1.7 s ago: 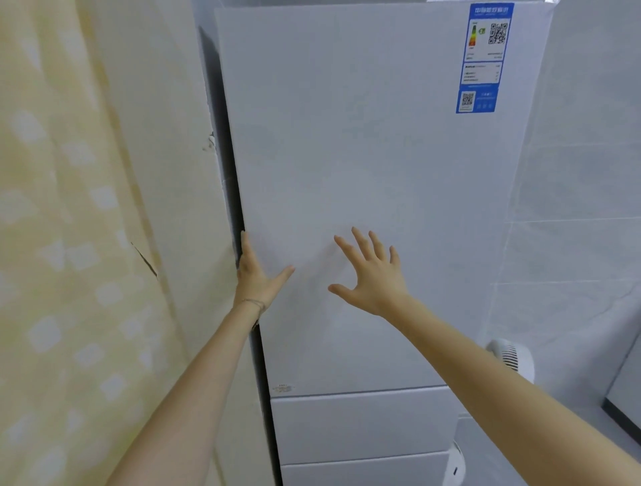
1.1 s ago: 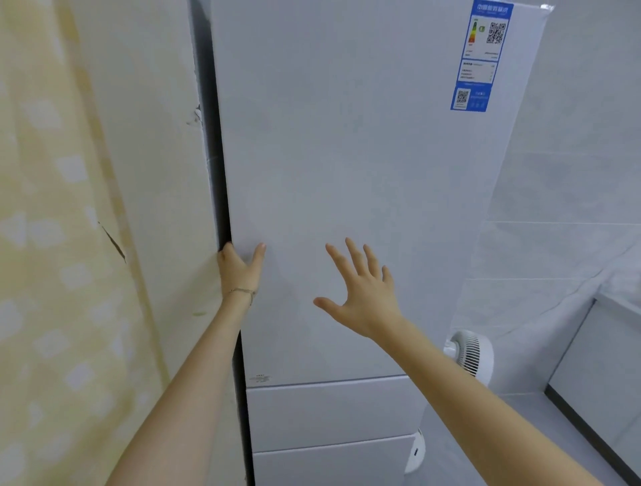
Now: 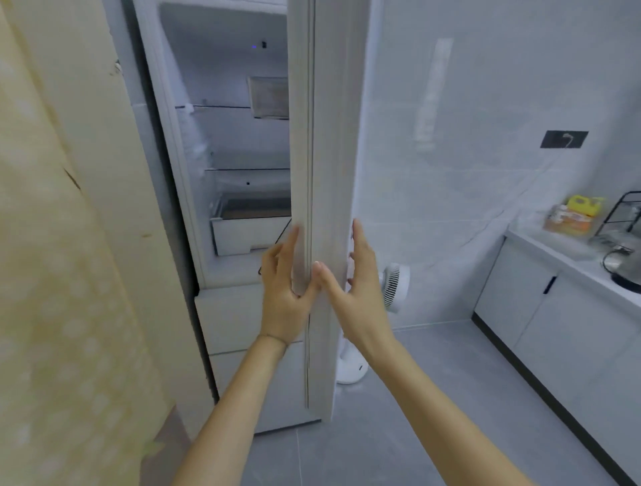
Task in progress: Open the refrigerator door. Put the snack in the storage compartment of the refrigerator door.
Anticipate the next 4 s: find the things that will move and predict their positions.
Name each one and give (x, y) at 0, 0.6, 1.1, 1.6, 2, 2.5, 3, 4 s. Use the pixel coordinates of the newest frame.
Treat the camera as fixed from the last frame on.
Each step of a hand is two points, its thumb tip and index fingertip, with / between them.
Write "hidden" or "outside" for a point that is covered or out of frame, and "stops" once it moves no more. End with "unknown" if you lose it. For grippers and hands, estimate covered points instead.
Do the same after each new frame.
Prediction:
white refrigerator door: (325, 180) (447, 181) (446, 165) (441, 173) (441, 173) (441, 173) (441, 173) hidden
left hand: (323, 267)/(294, 227) (481, 287)/(454, 231) (463, 251)/(451, 209) (492, 247)/(483, 204) (516, 262)/(503, 213) (553, 309)/(562, 254) outside unknown
right hand: (315, 261)/(355, 217) (500, 254)/(543, 241) (542, 231)/(567, 223) (548, 238)/(579, 225) (555, 282)/(596, 262) (573, 333)/(629, 304) outside unknown

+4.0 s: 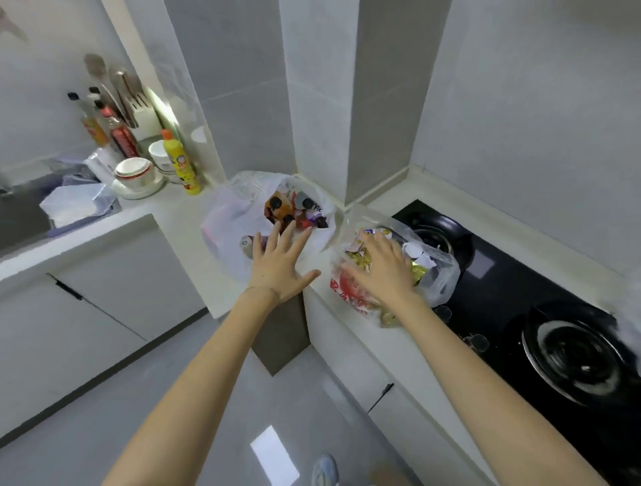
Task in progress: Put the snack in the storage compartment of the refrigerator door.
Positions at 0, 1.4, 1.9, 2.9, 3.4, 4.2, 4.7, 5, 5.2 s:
gold foil snack pouch: hidden (387, 262) (387, 262) (395, 265) (398, 267) (380, 208) (358, 231) (324, 296) (280, 346)
gold and white snack packet: hidden (375, 254) (375, 254) (402, 263) (430, 263) (414, 259) (396, 268) (375, 305) (339, 332)
left hand: (320, 266)/(309, 225) (370, 257)/(376, 234) (361, 263)/(365, 243) (395, 248)/(384, 256) (391, 275)/(400, 255) (382, 225)/(378, 216) (366, 248)/(355, 236) (339, 308)/(322, 302) (299, 353)/(277, 344)
right hand: (345, 262)/(363, 229) (392, 265)/(406, 245) (372, 257)/(386, 235) (403, 246)/(404, 242) (430, 248)/(435, 247) (415, 241)/(416, 239) (398, 254)/(399, 247) (376, 294)/(372, 285) (339, 326)/(334, 318)

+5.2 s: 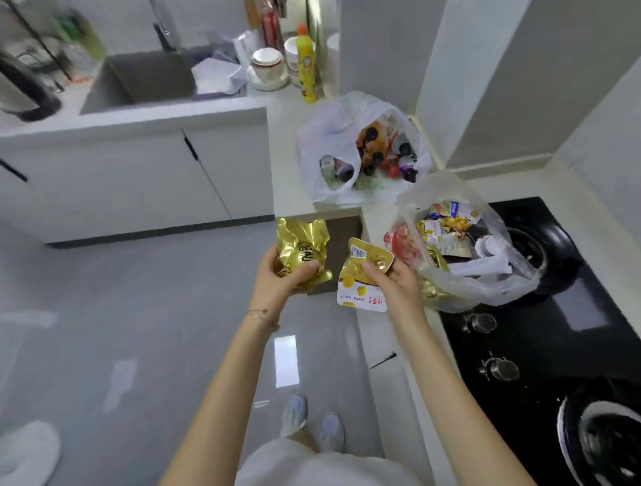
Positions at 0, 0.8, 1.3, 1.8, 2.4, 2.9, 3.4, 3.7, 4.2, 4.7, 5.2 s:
gold foil snack pouch: (302, 250) outside outside hidden hidden hidden hidden hidden hidden hidden hidden
gold and white snack packet: (365, 275) (145, 448) outside outside hidden hidden hidden hidden hidden hidden hidden
left hand: (315, 264)/(302, 247) outside outside unknown
right hand: (362, 264)/(363, 256) (125, 452)/(132, 434) outside outside unknown

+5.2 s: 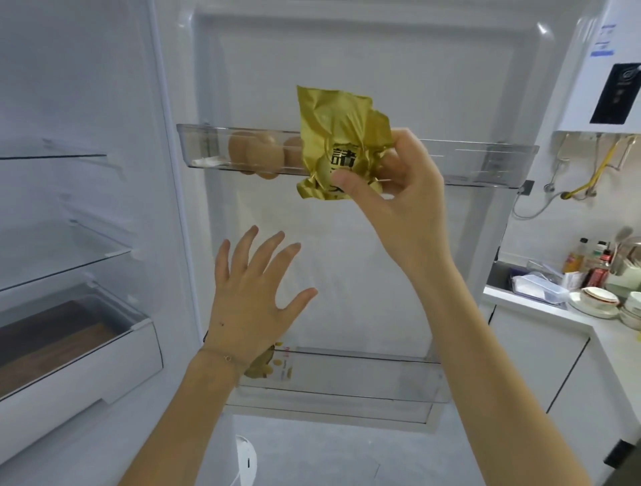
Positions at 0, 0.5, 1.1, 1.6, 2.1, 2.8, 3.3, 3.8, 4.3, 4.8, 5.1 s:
gold foil snack pouch: (340, 143) (354, 81) (340, 134) (344, 147) (344, 147) hidden hidden hidden hidden hidden hidden
left hand: (313, 286)/(295, 247) (311, 276)/(292, 235) (320, 276)/(305, 234) (337, 285)/(325, 240) (433, 334)/(421, 279) outside outside outside outside outside outside
right hand: (331, 172)/(359, 149) (355, 98)/(365, 62) (350, 108)/(357, 101) (362, 138)/(383, 101) (441, 300)/(466, 251) outside outside outside outside outside outside

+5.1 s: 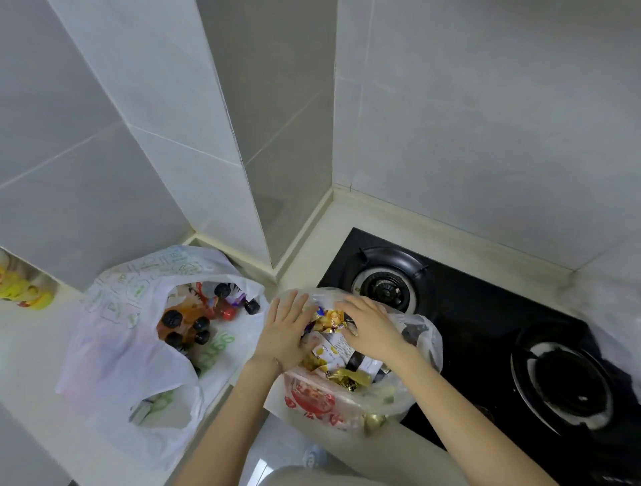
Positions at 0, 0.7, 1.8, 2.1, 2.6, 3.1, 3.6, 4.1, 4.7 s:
blue-edged snack packet: (322, 316) (322, 316) (329, 308) (343, 304) (342, 309) (330, 307) (345, 304) (361, 306) (361, 308)
white snack packet with nut picture: (330, 325) (330, 325) (330, 325) (330, 325) (330, 325) (330, 325) (330, 325) (333, 313) (332, 311)
left hand: (319, 335)/(314, 308) (280, 313)/(308, 300) (303, 313)/(301, 311) (302, 341)/(303, 324) (306, 312)/(305, 311) (307, 300)/(306, 305) (331, 305)/(327, 305) (327, 318)/(331, 303) (337, 318)/(319, 296)
right hand: (343, 326)/(335, 300) (329, 314)/(335, 286) (336, 307)/(338, 304) (344, 306)/(348, 302) (343, 312)/(345, 304) (341, 309)/(344, 304) (348, 299)/(349, 298) (365, 297)/(367, 297) (365, 299)/(367, 299)

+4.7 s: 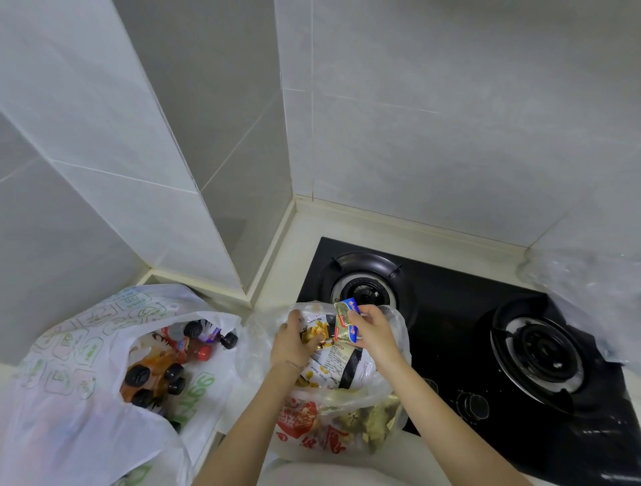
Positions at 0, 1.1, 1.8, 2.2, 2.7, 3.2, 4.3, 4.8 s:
blue-edged snack packet: (347, 321) (377, 374) outside hidden hidden hidden hidden hidden
white snack packet with nut picture: (316, 328) (319, 408) hidden hidden hidden hidden hidden hidden
left hand: (322, 335)/(300, 315) (330, 416)/(314, 400) unknown
right hand: (349, 311)/(351, 310) (374, 365)/(373, 362) outside unknown

